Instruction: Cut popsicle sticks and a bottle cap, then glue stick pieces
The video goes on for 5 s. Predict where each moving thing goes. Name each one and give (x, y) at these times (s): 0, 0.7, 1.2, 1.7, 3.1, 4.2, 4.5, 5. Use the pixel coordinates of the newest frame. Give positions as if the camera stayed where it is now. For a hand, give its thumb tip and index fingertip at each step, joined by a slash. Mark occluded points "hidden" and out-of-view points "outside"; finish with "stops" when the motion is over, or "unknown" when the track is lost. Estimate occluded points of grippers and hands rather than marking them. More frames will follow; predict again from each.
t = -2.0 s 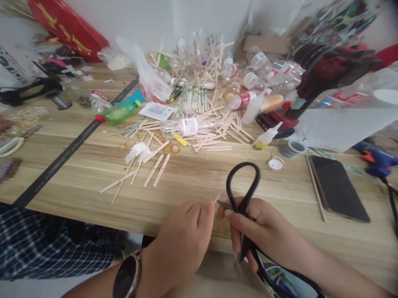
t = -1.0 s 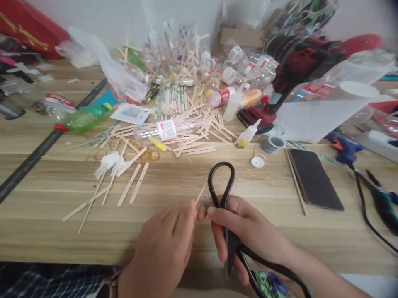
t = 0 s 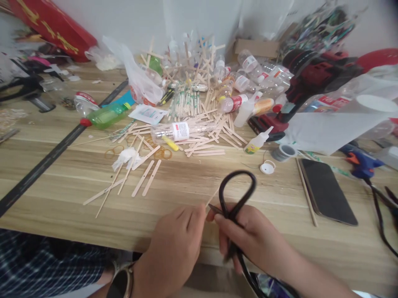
black scissors: (232, 232) (230, 223) (231, 242) (231, 231) (233, 252) (238, 236) (227, 228) (224, 224)
flat wooden popsicle stick: (207, 204) (209, 205) (208, 204) (208, 208) (210, 209) (200, 197) (202, 199) (202, 201)
left hand: (195, 216)/(206, 211) (194, 218)/(207, 207) (192, 220)/(206, 208) (193, 221)/(204, 211) (194, 226)/(206, 211) (199, 200)/(202, 211) (198, 204)/(201, 216) (197, 210)/(202, 218)
right hand: (212, 213)/(218, 249) (218, 217)/(210, 220) (216, 222)/(207, 213) (213, 217)/(211, 240) (225, 229)/(209, 215) (223, 231)/(211, 232) (212, 223)/(206, 226) (214, 222)/(204, 216)

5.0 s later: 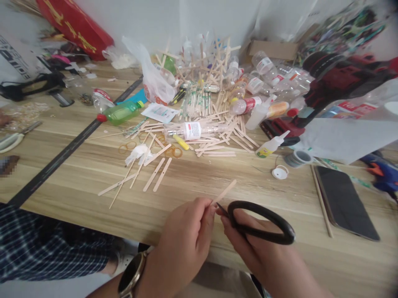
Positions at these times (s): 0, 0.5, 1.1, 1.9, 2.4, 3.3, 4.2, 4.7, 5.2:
black scissors: (238, 226) (245, 237) (243, 235) (236, 245) (243, 239) (244, 256) (245, 256) (247, 234) (250, 240)
flat wooden popsicle stick: (216, 201) (218, 207) (218, 207) (219, 206) (218, 210) (221, 209) stops
left hand: (211, 209)/(215, 218) (210, 220)/(218, 211) (210, 221)/(216, 210) (208, 222)/(216, 209) (208, 227)/(216, 210) (213, 223)/(219, 214) (208, 225)/(217, 215) (208, 224)/(219, 211) (211, 226)/(219, 211)
right hand: (228, 223)/(216, 216) (225, 221)/(230, 257) (228, 222)/(218, 227) (226, 226)/(218, 225) (221, 221)/(230, 260) (240, 227)/(222, 214) (230, 228)/(223, 228) (231, 222)/(224, 237) (227, 219)/(240, 266)

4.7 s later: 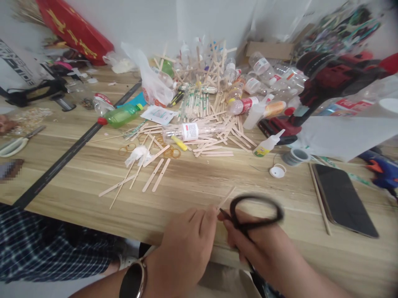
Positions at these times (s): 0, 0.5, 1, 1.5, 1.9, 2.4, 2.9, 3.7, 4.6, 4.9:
black scissors: (242, 231) (245, 236) (244, 233) (237, 247) (234, 248) (227, 243) (234, 225) (237, 235) (244, 239) (246, 241)
flat wooden popsicle stick: (220, 207) (218, 207) (220, 207) (219, 203) (217, 204) (211, 207) (204, 202) (211, 207) (215, 209) (215, 215)
left hand: (203, 222)/(215, 209) (207, 223)/(215, 209) (207, 223)/(217, 209) (211, 219)/(219, 200) (210, 220)/(219, 203) (214, 208)/(209, 232) (210, 213)/(209, 221) (211, 208)/(211, 221) (219, 216)/(211, 225) (222, 221)/(215, 226)
right hand: (226, 219)/(220, 235) (222, 216)/(235, 262) (225, 219)/(226, 246) (244, 217)/(224, 206) (247, 221)/(225, 206) (244, 219)/(223, 204) (211, 211)/(225, 245) (216, 219)/(220, 244) (218, 221)/(233, 262) (220, 222)/(227, 257)

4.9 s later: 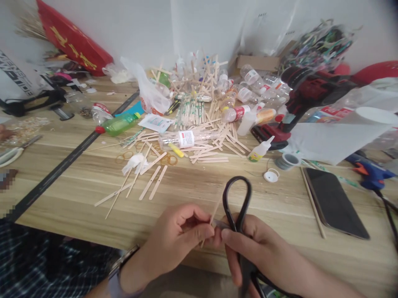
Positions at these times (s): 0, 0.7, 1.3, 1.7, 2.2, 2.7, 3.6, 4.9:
black scissors: (241, 247) (241, 251) (238, 239) (235, 236) (229, 231) (231, 234) (251, 199) (243, 198)
flat wooden popsicle stick: (211, 221) (213, 223) (200, 204) (207, 210) (207, 210) (209, 214) (209, 212) hidden
left hand: (217, 227)/(210, 233) (214, 233)/(211, 240) (205, 212)/(200, 215) (212, 214)/(206, 224) (209, 215)/(203, 229) (202, 226)/(207, 231) (201, 206)/(195, 229) (128, 176)/(127, 184)
right hand: (216, 228)/(224, 264) (215, 237)/(227, 275) (220, 229)/(229, 251) (218, 229)/(229, 249) (214, 223)/(219, 236) (216, 229)/(217, 246) (239, 201)/(249, 208) unknown

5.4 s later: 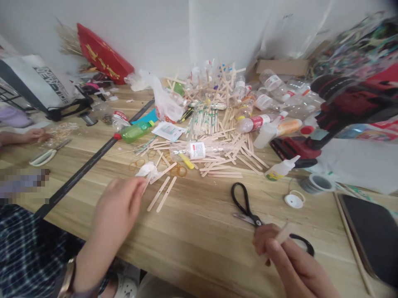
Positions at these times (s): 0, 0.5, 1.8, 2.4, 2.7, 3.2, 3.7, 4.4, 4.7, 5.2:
flat wooden popsicle stick: (277, 241) (300, 244) (256, 247) (258, 253) (259, 262) (259, 274) (253, 268) (252, 264) (262, 284) (256, 261)
thin bamboo skewer: (135, 192) (233, 241) (191, 269) (193, 275) (189, 276) (189, 274) (184, 277) (180, 276) (189, 286) (185, 273)
left hand: (143, 185)/(145, 185) (182, 246)/(186, 256) (228, 250)/(239, 250) (230, 255)/(241, 255) (230, 256)/(240, 267) (240, 261)/(232, 288) (228, 257)/(232, 276) (224, 256)/(232, 274) (246, 271)/(231, 291) (229, 257)/(242, 265)
right hand: (264, 238)/(255, 253) (294, 234)/(273, 227) (252, 247)/(247, 239) (253, 255)/(245, 242) (256, 263)/(248, 244) (256, 271)/(247, 251) (252, 271)/(242, 249) (250, 266)/(240, 245) (257, 289)/(250, 265) (254, 262)/(244, 242)

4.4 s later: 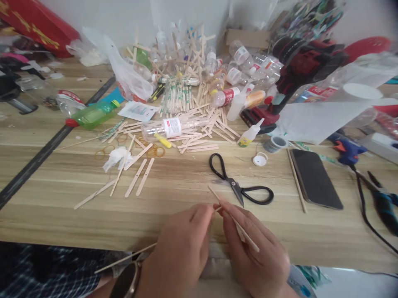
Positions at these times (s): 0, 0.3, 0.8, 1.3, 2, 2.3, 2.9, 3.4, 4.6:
flat wooden popsicle stick: (229, 213) (236, 225) (232, 209) (235, 211) (219, 204) (220, 207) (217, 208) (218, 223) (212, 214)
thin bamboo skewer: (162, 241) (170, 246) (166, 238) (173, 237) (155, 226) (154, 232) (150, 232) (153, 247) (141, 243)
left hand: (204, 214)/(213, 226) (223, 219)/(212, 239) (209, 213)/(220, 217) (221, 208)/(219, 227) (201, 208)/(212, 207) (201, 207)/(212, 214) (195, 211)/(209, 212) (213, 222)/(210, 247) (189, 227)/(203, 230)
right hand: (227, 215)/(217, 200) (234, 230)/(226, 211) (230, 211)/(221, 197) (234, 217)/(227, 198) (220, 211)/(216, 224) (223, 214)/(210, 212) (221, 215)/(212, 226) (229, 228)/(208, 219) (218, 225)/(216, 246)

